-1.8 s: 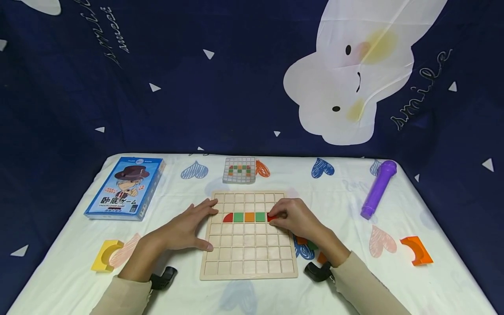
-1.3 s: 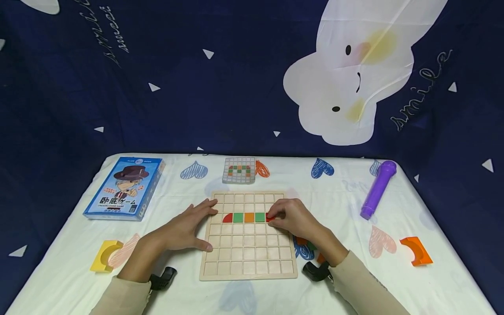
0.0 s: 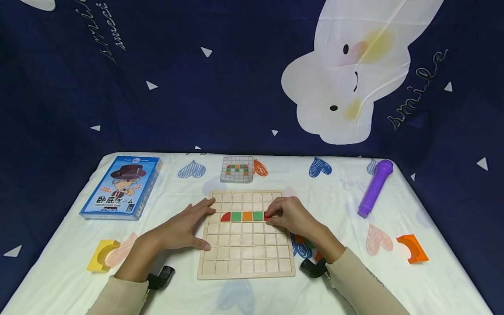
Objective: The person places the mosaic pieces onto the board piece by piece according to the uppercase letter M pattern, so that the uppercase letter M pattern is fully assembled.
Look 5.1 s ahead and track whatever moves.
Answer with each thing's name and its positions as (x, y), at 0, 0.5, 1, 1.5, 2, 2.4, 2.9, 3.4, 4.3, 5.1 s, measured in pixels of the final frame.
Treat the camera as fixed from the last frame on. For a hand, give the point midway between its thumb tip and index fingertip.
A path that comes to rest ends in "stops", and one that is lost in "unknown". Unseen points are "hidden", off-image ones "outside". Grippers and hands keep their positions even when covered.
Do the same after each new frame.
green square mosaic tile: hidden hidden hidden hidden (297, 224) (296, 224) (297, 226) (297, 230) (270, 227) (235, 228)
right hand: (260, 221) (260, 221) (260, 222) (278, 216) (291, 230) (291, 236) (290, 236) (289, 234) (266, 231) (230, 232)

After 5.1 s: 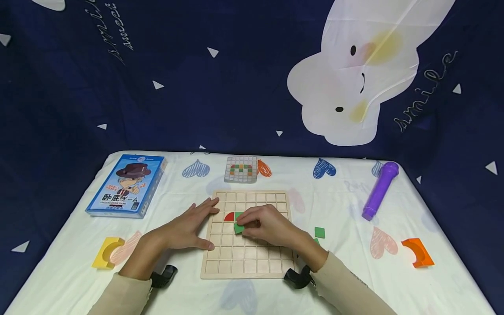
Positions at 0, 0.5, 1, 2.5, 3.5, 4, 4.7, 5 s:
green square mosaic tile: (239, 228) (234, 227) (229, 227) stops
right hand: (233, 232) (227, 232) (224, 233) (221, 234) (264, 231) (293, 236) (297, 247) (297, 244)

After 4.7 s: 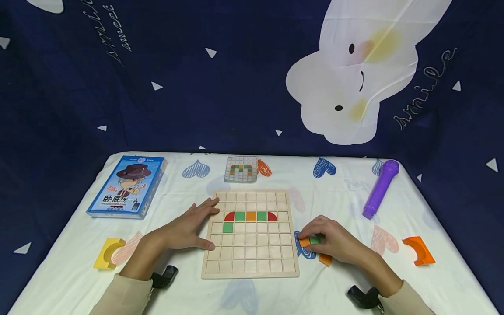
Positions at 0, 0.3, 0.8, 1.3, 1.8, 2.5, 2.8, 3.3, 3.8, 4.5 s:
orange square mosaic tile: (305, 242) (305, 240) (296, 232) (278, 231) (251, 234) (231, 240) (227, 238) stops
right hand: (297, 246) (298, 243) (289, 237) (271, 235) (245, 240) (224, 245) (222, 246) (221, 246) (222, 247) (223, 243)

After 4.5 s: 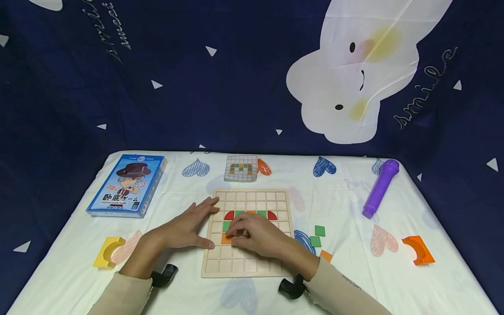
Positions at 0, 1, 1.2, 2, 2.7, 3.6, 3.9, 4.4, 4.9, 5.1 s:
green square mosaic tile: (320, 231) (320, 231) (320, 231) (319, 230) (320, 232) (309, 226) (300, 224) (276, 223) (257, 226) (254, 226)
right hand: (223, 242) (291, 232) (303, 232) (314, 237) (314, 236) (304, 229) (295, 228) (270, 227) (250, 229) (247, 230)

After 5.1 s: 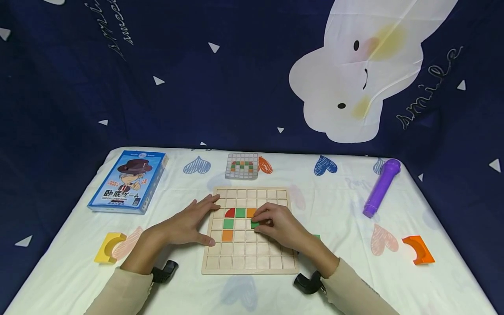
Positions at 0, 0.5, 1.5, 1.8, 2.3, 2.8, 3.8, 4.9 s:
right hand: (247, 228) (243, 229) (245, 230) (244, 230) (245, 229) (258, 225) (310, 244) (304, 243)

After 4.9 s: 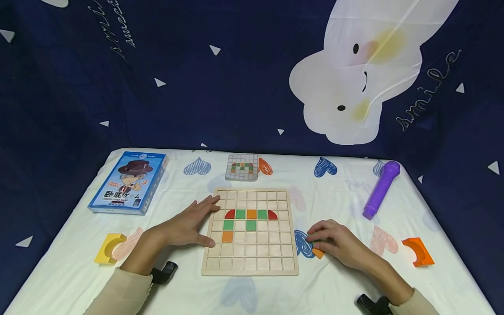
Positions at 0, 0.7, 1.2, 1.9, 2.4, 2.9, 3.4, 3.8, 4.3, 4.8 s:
green square mosaic tile: (314, 239) (318, 237) (314, 232) (290, 227) (277, 225) (274, 225) stops
right hand: (304, 244) (307, 243) (301, 235) (285, 230) (272, 229) (269, 230) stops

